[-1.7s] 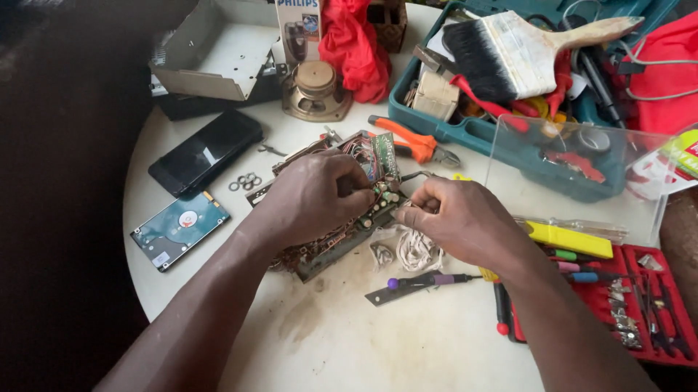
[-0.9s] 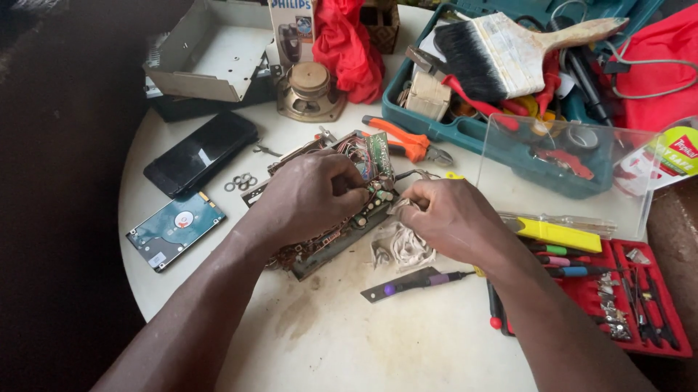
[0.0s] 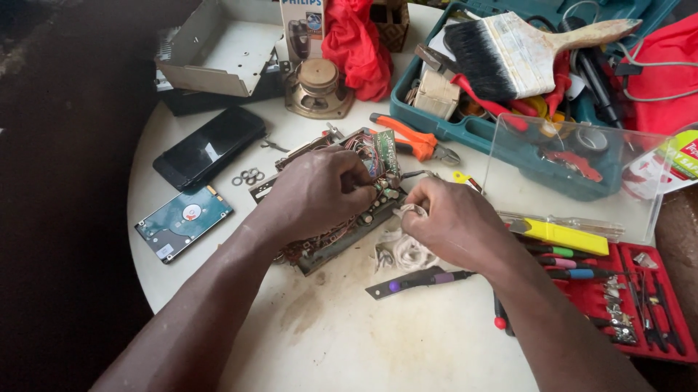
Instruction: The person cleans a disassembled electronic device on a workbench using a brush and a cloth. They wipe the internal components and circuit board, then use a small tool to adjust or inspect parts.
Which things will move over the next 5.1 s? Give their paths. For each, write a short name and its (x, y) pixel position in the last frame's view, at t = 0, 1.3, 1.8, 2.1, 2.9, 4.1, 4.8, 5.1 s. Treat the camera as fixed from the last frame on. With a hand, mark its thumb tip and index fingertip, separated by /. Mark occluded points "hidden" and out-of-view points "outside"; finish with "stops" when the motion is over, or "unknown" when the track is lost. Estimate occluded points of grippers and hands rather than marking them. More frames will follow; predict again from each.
dirty white rag: (408, 249) (470, 159) (477, 178) (461, 179) (517, 46) (488, 72) stops
disassembled cassette unit with circuit boards: (340, 209) (336, 209) (345, 208) (348, 206) (344, 209) (329, 193) stops
left hand: (370, 195)/(367, 187) (375, 206)/(359, 200) (382, 202)/(370, 201) (387, 220)/(373, 201) (383, 218)/(376, 203) (294, 252)/(314, 211) (286, 248)/(305, 215) (289, 245)/(305, 216)
right hand: (411, 217)/(411, 214) (506, 113)/(500, 105) (501, 129)/(501, 97) (471, 178)/(466, 136) (541, 75)/(556, 16) (400, 184)/(384, 160) (387, 171)/(385, 149) (378, 151)/(379, 153)

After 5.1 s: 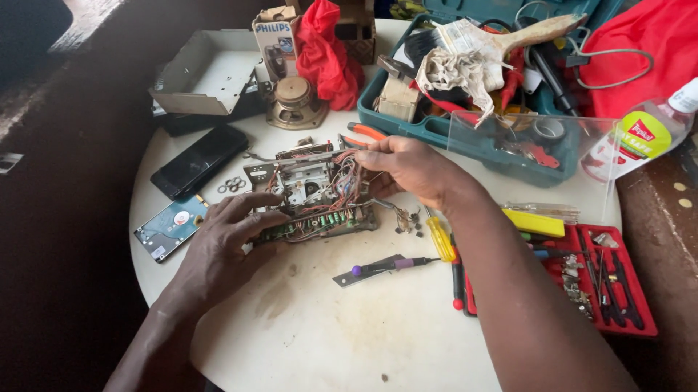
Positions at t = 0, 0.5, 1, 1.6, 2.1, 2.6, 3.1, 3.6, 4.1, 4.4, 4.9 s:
laptop hard drive: (171, 226) (171, 226) (171, 226) (171, 226) (171, 226) (171, 226) (171, 226) (171, 226) (203, 208) (207, 149) (198, 151)
left hand: (279, 245)/(291, 217) (287, 256)/(292, 225) (330, 148)/(336, 158) (321, 149)/(336, 166) (308, 224)/(297, 168) (265, 250)/(275, 201) (267, 245)/(280, 195) (253, 216)/(256, 165) (206, 232)/(176, 188) (205, 177)/(182, 133) (292, 185)/(302, 176)
right hand: (355, 155)/(361, 157) (338, 151)/(365, 153) (332, 152)/(360, 152) (367, 179)/(361, 170) (369, 186)/(358, 165) (367, 190)/(364, 159) (358, 175)/(366, 161) (366, 181)/(367, 169) (371, 180)/(368, 171) (370, 180)/(367, 174) (358, 182)/(352, 160)

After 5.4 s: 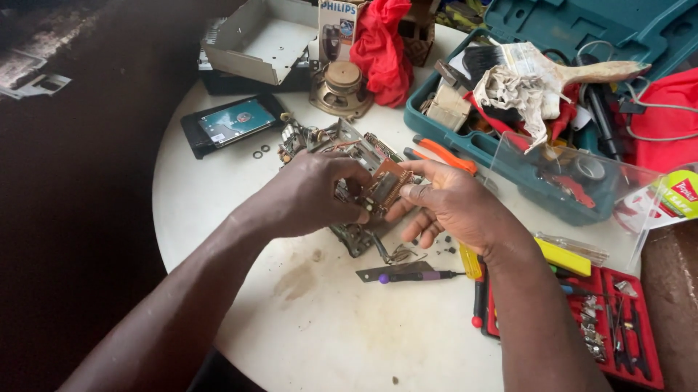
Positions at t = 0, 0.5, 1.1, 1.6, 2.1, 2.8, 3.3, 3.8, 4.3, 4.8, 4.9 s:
left hand: (368, 211)/(368, 192) (356, 200)/(361, 188) (360, 191)/(379, 180) (351, 194)/(371, 178) (348, 196)/(378, 169) (357, 174)/(372, 176) (384, 155)/(381, 179) (401, 161)/(397, 185) (393, 149)/(387, 177) (389, 146)/(387, 169) (389, 147)/(389, 168)
right hand: (401, 193)/(395, 169) (407, 191)/(399, 176) (406, 188)/(402, 178) (409, 188)/(399, 182) (404, 172)/(393, 172) (399, 174)/(387, 170) (411, 168)/(404, 156) (430, 164)/(423, 158) (416, 173)/(416, 162) (404, 196)/(407, 182) (398, 198)/(402, 184)

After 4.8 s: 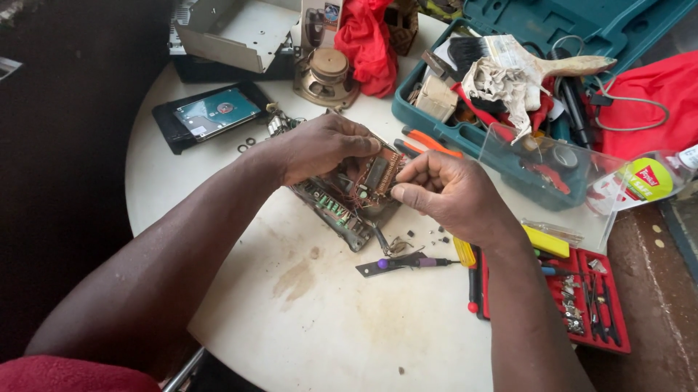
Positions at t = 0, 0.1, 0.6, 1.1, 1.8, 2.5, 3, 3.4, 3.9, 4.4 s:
clear bottle with green label: (643, 181) (643, 181) (643, 181) (643, 181) outside (473, 177) (476, 174) (474, 171) (470, 181) (475, 169)
left hand: (382, 143)/(380, 167) (382, 144)/(381, 166) (380, 148)/(382, 166) (389, 155)/(383, 178) (387, 156)/(373, 181) (376, 162)/(381, 177) stops
right hand: (396, 194)/(398, 179) (391, 196)/(394, 182) (380, 197)/(387, 187) (697, 194)/outside (673, 186)/(685, 191) (488, 205)/(479, 144) (496, 203)/(487, 140) (494, 200)/(487, 137) (495, 213)/(482, 152) (496, 199)/(489, 137)

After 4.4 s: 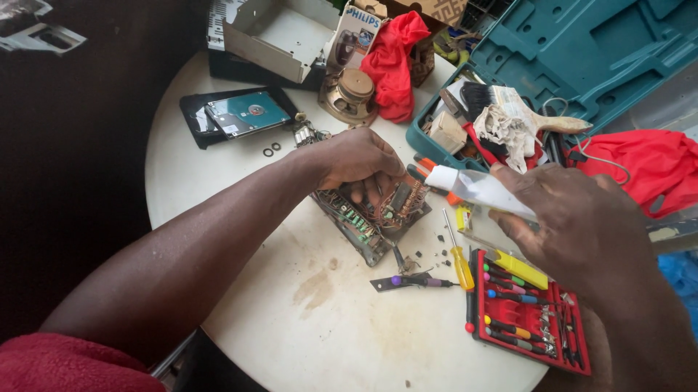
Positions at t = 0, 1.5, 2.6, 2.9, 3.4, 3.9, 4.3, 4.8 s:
clear bottle with green label: (491, 192) (466, 201) (490, 191) (495, 197) (634, 240) (666, 253) (627, 241) (679, 230)
right hand: (503, 221)/(503, 166) (482, 229)/(479, 174) (491, 219)/(496, 164) (488, 228)/(497, 172) (577, 240)/(578, 231) (630, 250)/(645, 256) (597, 247)/(613, 232) (589, 180)/(575, 175)

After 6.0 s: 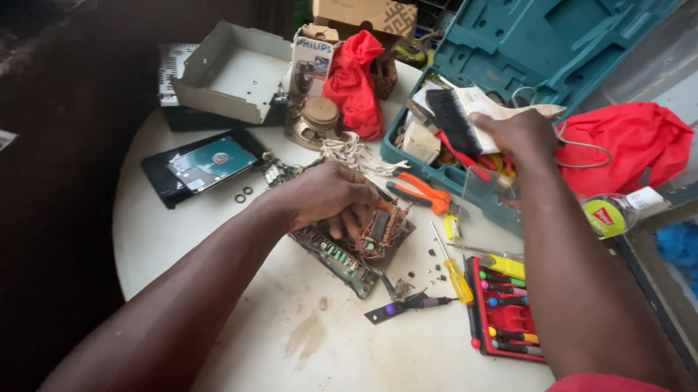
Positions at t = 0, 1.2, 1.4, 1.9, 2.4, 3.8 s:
disassembled cassette unit with circuit boards: (351, 231) (343, 240) stops
wide paintbrush: (485, 118) (449, 257) (469, 201) (445, 253) (458, 294) (462, 235)
left hand: (372, 197)/(379, 210) (379, 200)/(374, 216) (378, 202)/(384, 214) (374, 199)/(378, 210) (387, 203)/(388, 215) (378, 207)/(379, 224)
right hand: (475, 118)/(524, 124) (448, 259)/(472, 210) (457, 210)/(466, 204) (448, 259)/(462, 236) (448, 298)/(468, 236) (450, 286)/(469, 237)

